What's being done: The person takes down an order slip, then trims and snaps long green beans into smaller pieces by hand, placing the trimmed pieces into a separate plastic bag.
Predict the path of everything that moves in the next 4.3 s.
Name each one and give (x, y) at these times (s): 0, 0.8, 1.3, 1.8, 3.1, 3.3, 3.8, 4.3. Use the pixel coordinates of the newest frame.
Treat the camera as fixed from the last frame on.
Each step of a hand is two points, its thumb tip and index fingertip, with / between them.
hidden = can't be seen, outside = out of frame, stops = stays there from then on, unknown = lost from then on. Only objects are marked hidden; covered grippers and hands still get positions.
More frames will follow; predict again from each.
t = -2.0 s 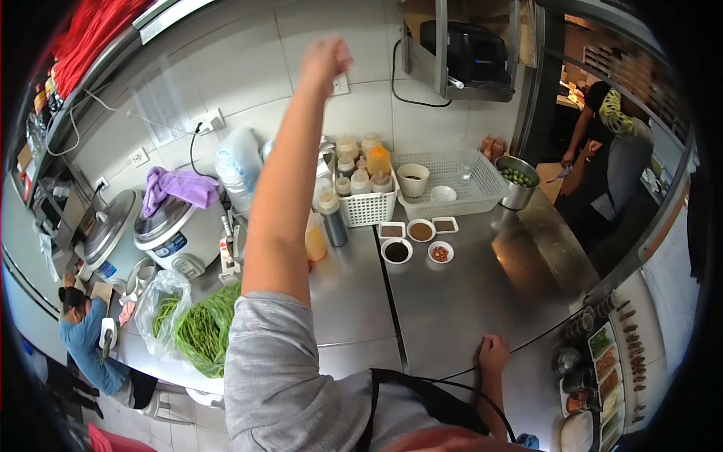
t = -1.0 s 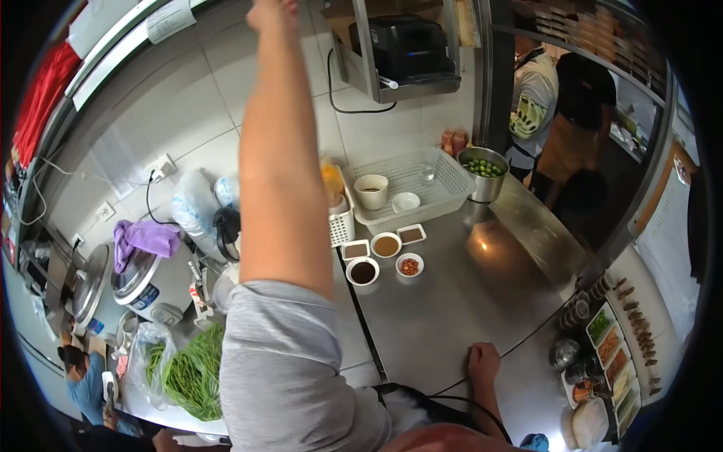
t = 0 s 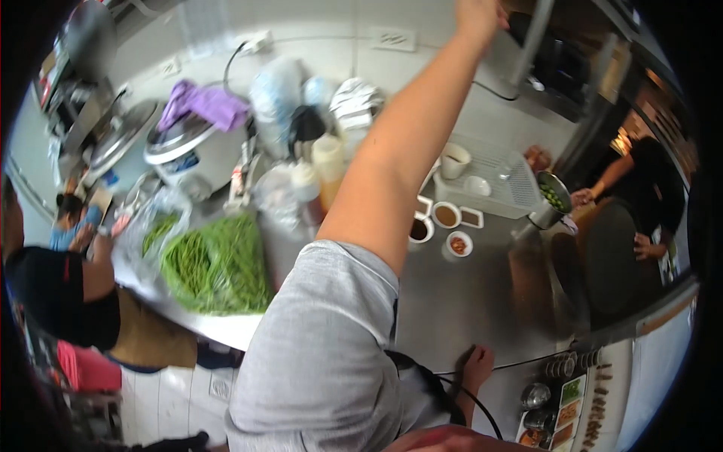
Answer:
left hand: outside/(496, 16) (183, 237)/(186, 241) (175, 243)/(178, 241) (193, 264)/(198, 253) (200, 261)/(204, 244) (206, 260)/(209, 246) (215, 253)/(211, 249) (211, 256)/(210, 254)
right hand: (481, 348)/(480, 348) (484, 340)/(485, 341) (280, 277)/(281, 275) (220, 253)/(222, 249) (238, 247)/(233, 248) stops

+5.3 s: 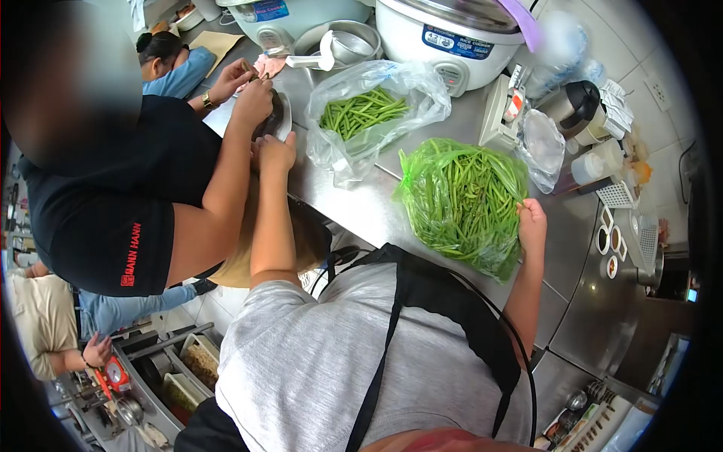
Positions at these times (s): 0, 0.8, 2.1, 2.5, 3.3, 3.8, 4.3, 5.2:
left hand: (292, 134)/(264, 136) (309, 120)/(289, 121) (505, 215)/(499, 207) (506, 217)/(500, 210) (504, 222)/(501, 216) (510, 214)/(508, 210) (512, 198)/(509, 194) (508, 197)/(512, 193)
right hand: (521, 205)/(518, 208) (521, 206)/(519, 208) (522, 208)/(519, 209) (521, 209)/(519, 209) (522, 208)/(519, 209) (522, 210)/(518, 209) (522, 209)/(518, 209) (534, 199)/(534, 189)

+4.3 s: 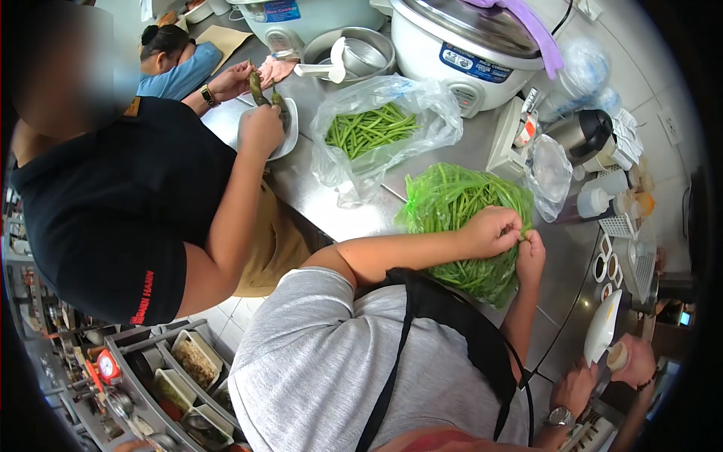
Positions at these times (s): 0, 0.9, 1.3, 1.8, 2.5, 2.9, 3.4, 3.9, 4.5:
handful of long green bean pieces: (523, 234) (526, 228) (521, 231) (507, 198) (487, 182) (506, 215) (499, 184) (497, 183) (488, 173)
left hand: (517, 236)/(514, 231) (512, 230)/(517, 226) (511, 231)/(516, 229) (500, 201)/(503, 199) (490, 188)/(492, 187) (504, 220)/(509, 211) (501, 191)/(503, 197) (502, 188)/(504, 192) (495, 178)/(493, 180)
right hand: (524, 240)/(520, 239) (538, 236)/(539, 227) (530, 240)/(531, 239) (526, 238)/(519, 238) (525, 223)/(522, 223) (512, 227)/(514, 225) (519, 225)/(510, 222) (525, 228)/(521, 227) (494, 219)/(502, 224)

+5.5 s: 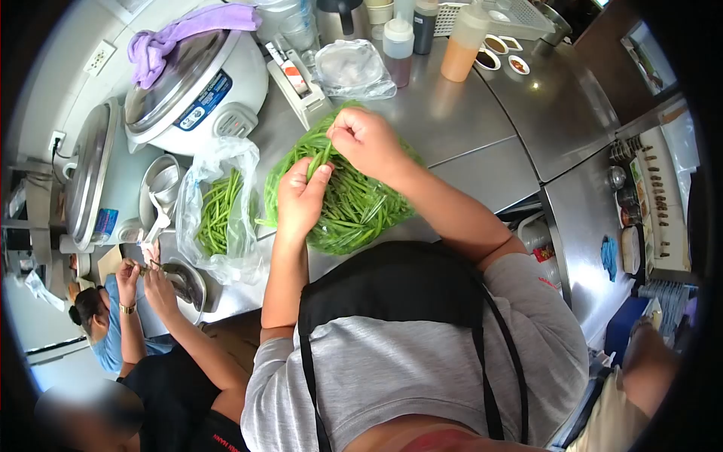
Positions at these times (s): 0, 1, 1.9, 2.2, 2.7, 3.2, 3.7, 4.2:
handful of long green bean pieces: (319, 162) (317, 161) (289, 160) (275, 162) (238, 171) (283, 163) (304, 164) (302, 154)
left hand: (324, 164)/(328, 166) (321, 164)/(323, 165) (298, 161)/(305, 164) (290, 160)/(295, 156) (239, 168)/(248, 168) (291, 165)/(294, 163) (313, 166)/(307, 160) (314, 157)/(314, 156)
right hand: (334, 133)/(335, 135) (329, 145)/(326, 150) (335, 155)/(325, 145) (332, 152)/(333, 156) (327, 161)/(327, 152) (315, 172)/(320, 166) (321, 156)/(327, 156) (324, 118)/(323, 125)

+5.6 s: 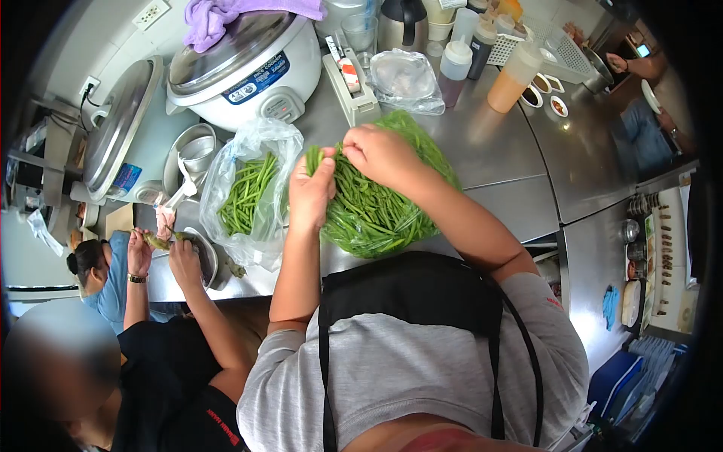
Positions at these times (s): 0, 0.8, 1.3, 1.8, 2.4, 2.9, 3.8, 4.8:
handful of long green bean pieces: (315, 158) (318, 152) (311, 167) (256, 176) (306, 153) (319, 159) (293, 142) (370, 162)
left hand: (331, 157)/(331, 157) (331, 150)/(336, 152) (324, 163)/(331, 161) (246, 163)/(256, 162) (313, 143)/(320, 140) (327, 153)/(338, 156) (314, 145)/(314, 147) (377, 167)/(375, 161)
right hand: (348, 152)/(352, 146) (377, 165)/(375, 165) (354, 137)/(357, 148) (331, 168)/(336, 154) (373, 162)/(375, 162) (379, 152)/(376, 158) (351, 157)/(352, 157) (382, 130)/(381, 129)

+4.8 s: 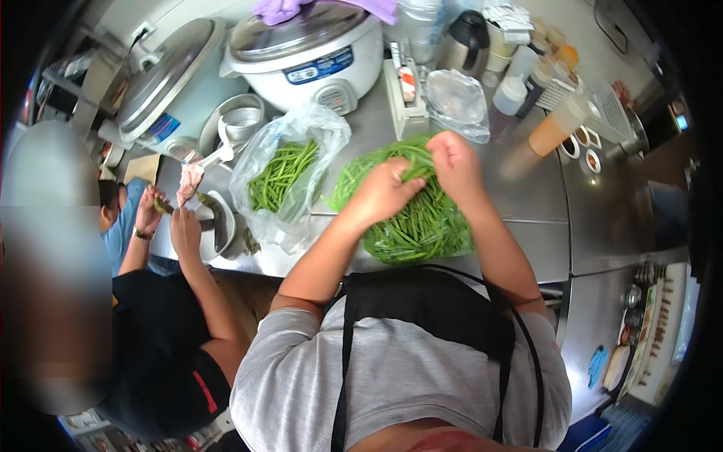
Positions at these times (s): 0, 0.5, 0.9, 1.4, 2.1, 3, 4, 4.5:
handful of long green bean pieces: (416, 172) (391, 152) (403, 170) (286, 152) hidden hidden hidden hidden
left hand: (422, 178)/(421, 172) (401, 153)/(404, 152) (404, 170)/(409, 165) (293, 156)/(278, 140) (433, 182)/(434, 171) (440, 168)/(438, 176) (420, 168)/(425, 176) (422, 176)/(425, 183)
right hand: (434, 145)/(433, 144) (420, 174)/(415, 176) (431, 159)/(422, 164) (402, 184)/(391, 180) (440, 173)/(436, 163) (456, 154)/(453, 156) (444, 165)/(439, 165) (431, 167)/(435, 166)

